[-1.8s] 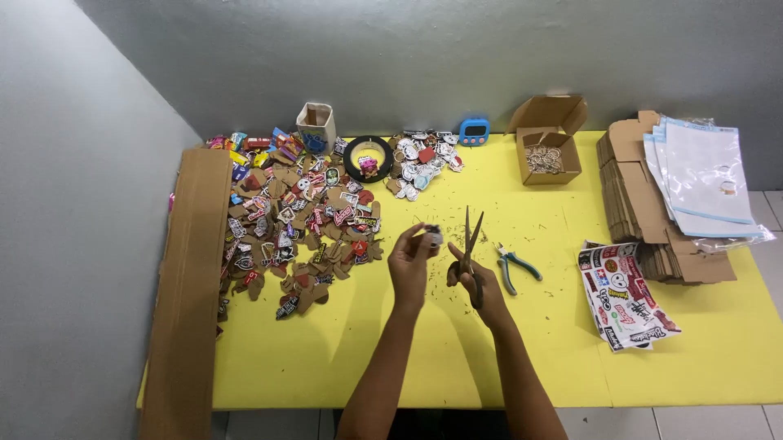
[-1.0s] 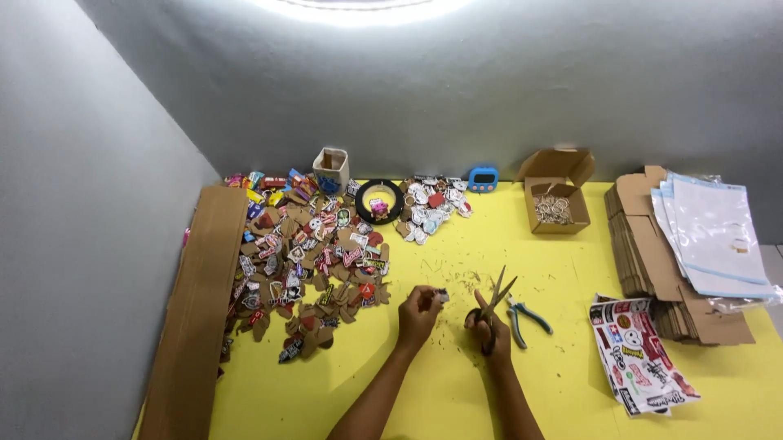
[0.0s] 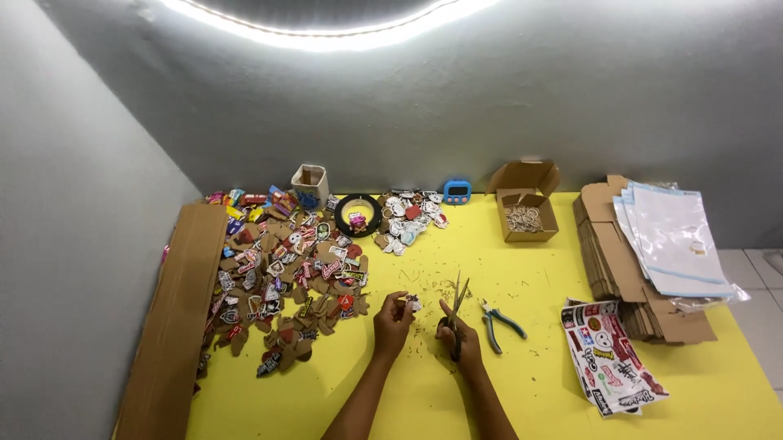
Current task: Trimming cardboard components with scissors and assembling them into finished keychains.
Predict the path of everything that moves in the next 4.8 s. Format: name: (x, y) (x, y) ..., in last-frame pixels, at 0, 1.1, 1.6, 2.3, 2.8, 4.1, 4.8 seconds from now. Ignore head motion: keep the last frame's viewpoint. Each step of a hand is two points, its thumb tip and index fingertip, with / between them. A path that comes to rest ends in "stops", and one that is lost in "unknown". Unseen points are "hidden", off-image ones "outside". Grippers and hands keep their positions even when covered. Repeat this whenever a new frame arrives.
black-handled scissors: (454, 314) (450, 307) (449, 308) (451, 310) (434, 321) (432, 314) (435, 303)
small cardboard cutout with white sticker: (412, 303) (412, 302) (411, 301) (411, 302) (412, 296) (422, 298) (426, 286)
left hand: (411, 304)/(408, 296) (408, 303)/(404, 295) (407, 303)/(402, 295) (409, 303)/(405, 295) (407, 295)/(402, 293) (420, 298)/(412, 295) (425, 288)/(417, 285)
right hand: (442, 327)/(442, 300) (435, 321)/(437, 298) (435, 322)/(438, 298) (432, 326)/(434, 308) (423, 339)/(423, 314) (430, 335)/(419, 337) (427, 323)/(419, 325)

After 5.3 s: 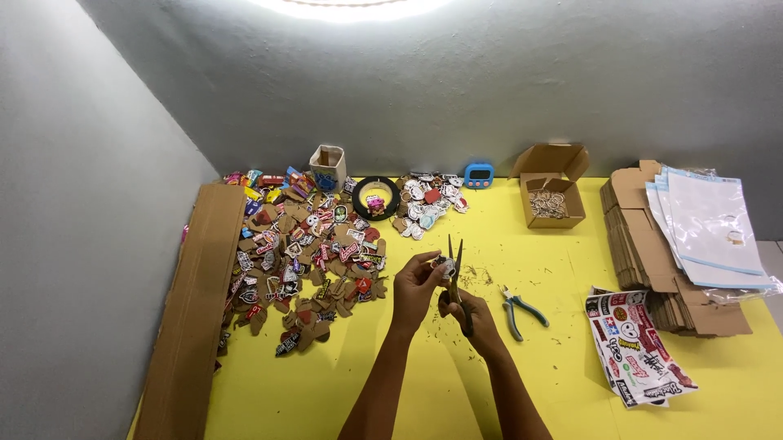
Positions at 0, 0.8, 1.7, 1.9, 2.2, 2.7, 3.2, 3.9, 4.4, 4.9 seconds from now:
right hand: (448, 300)/(435, 293) (454, 305)/(437, 303) (452, 309)/(441, 296) (447, 309)/(435, 303) (439, 308)/(432, 305) (442, 308)/(439, 310) (447, 307)/(438, 308) (446, 310)/(434, 297) (449, 308)/(437, 288) (448, 308)/(438, 288)

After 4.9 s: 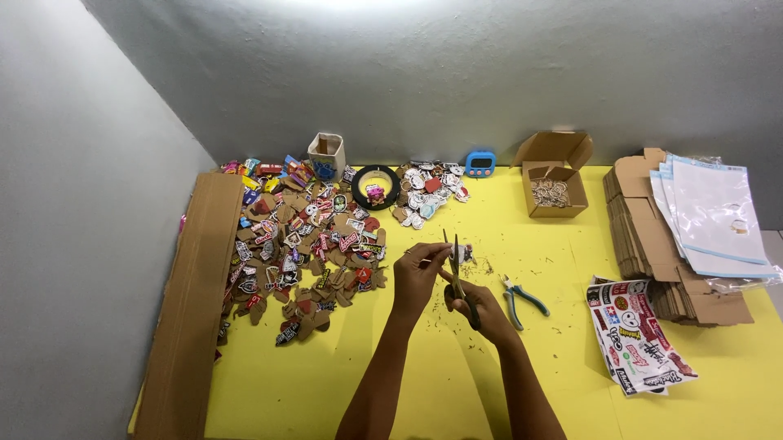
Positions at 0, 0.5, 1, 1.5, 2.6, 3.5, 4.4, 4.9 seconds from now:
black-handled scissors: (455, 275) (454, 275) (457, 281) (504, 257) (485, 272) (466, 283) (489, 279) (502, 277)
small cardboard cutout with white sticker: (461, 253) (461, 253) (452, 248) (470, 260) (457, 271) (446, 279) (455, 276) (467, 276)
left hand: (448, 250)/(449, 246) (448, 252)/(449, 245) (439, 250)/(439, 243) (459, 267)/(457, 256) (449, 278)/(439, 263) (441, 284)/(437, 268) (432, 279)/(432, 266) (442, 278)/(438, 281)
right hand: (449, 298)/(438, 279) (446, 299)/(436, 288) (453, 301)/(439, 274) (468, 269)/(479, 255) (449, 280)/(461, 273) (444, 285)/(456, 283) (451, 282)/(465, 279) (467, 280)/(478, 277)

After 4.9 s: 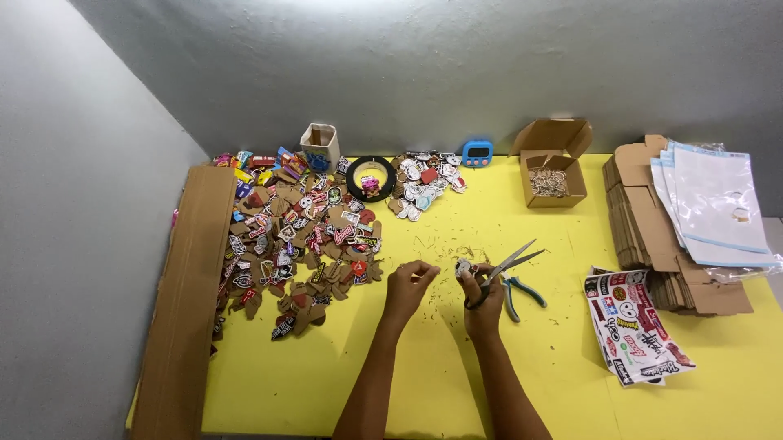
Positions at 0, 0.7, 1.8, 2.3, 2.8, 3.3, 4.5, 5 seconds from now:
black-handled scissors: (499, 269) (492, 271) (498, 272) (497, 271) (492, 270) (491, 271) (450, 285) (449, 283)
small cardboard cutout with white sticker: (464, 268) (457, 272) (465, 273) (462, 272) (457, 274) (451, 275) (442, 264) (440, 263)
left hand: (439, 270)/(435, 274) (447, 278)/(446, 276) (427, 264)/(438, 277) (434, 270)/(439, 269) (446, 274)/(442, 260) (448, 279)/(447, 274) (443, 270)/(438, 258) (441, 268)/(437, 261)
right hand: (464, 272)/(475, 269) (457, 279)/(469, 274) (466, 276)/(476, 272) (463, 277)/(473, 273) (458, 280)/(471, 272) (459, 280)/(469, 271) (443, 305)/(434, 293) (444, 302)/(433, 284)

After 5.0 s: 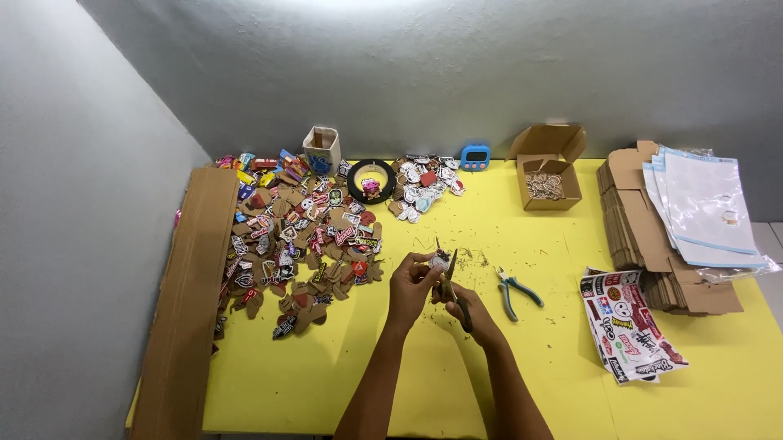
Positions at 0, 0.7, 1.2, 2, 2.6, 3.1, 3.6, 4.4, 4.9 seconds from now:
black-handled scissors: (448, 282) (452, 277) (457, 272) (455, 274) (454, 274) (470, 262) (538, 243) (542, 252) (542, 252)
small cardboard cutout with white sticker: (439, 262) (443, 260) (446, 260) (443, 264) (439, 265) (422, 261) (404, 268) (424, 276) (432, 280)
left hand: (440, 267)/(436, 259) (447, 268)/(441, 262) (445, 263)/(442, 264) (443, 264)/(439, 256) (441, 263)/(444, 256) (429, 263)/(429, 256) (413, 270)/(405, 259) (432, 283)/(421, 273) (437, 288)/(427, 275)
right hand: (443, 300)/(432, 284) (446, 299)/(436, 286) (448, 294)/(435, 290) (454, 294)/(438, 281) (444, 301)/(440, 289) (450, 287)/(477, 256) (526, 267)/(557, 247) (476, 282)/(482, 281) (467, 273)/(469, 272)

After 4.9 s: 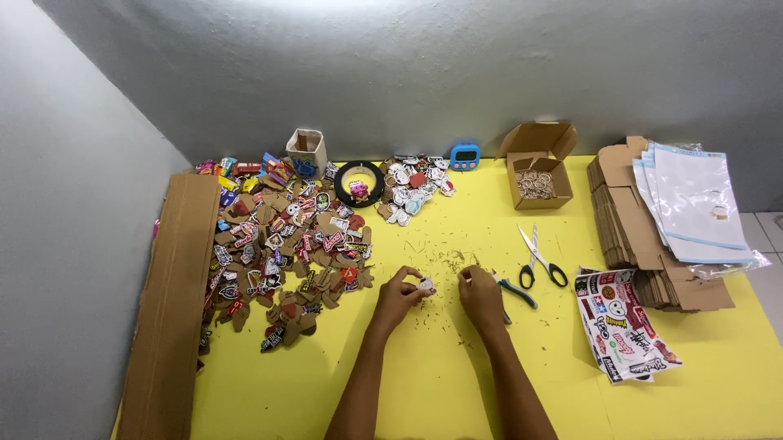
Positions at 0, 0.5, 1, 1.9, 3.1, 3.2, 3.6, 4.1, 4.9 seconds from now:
left hand: (431, 294)/(420, 281) (436, 294)/(433, 281) (430, 289)/(428, 282) (432, 291)/(423, 280) (436, 294)/(429, 282) (437, 293)/(430, 283) (424, 282)/(423, 277) (417, 282)/(419, 278) (417, 285)/(418, 278)
right hand: (460, 277)/(462, 276) (450, 277)/(450, 269) (443, 283)/(447, 282) (443, 282)/(448, 283) (441, 289)/(441, 291) (439, 291)/(439, 290) (435, 295)/(434, 293) (432, 295)/(432, 295) (428, 295)/(429, 298)

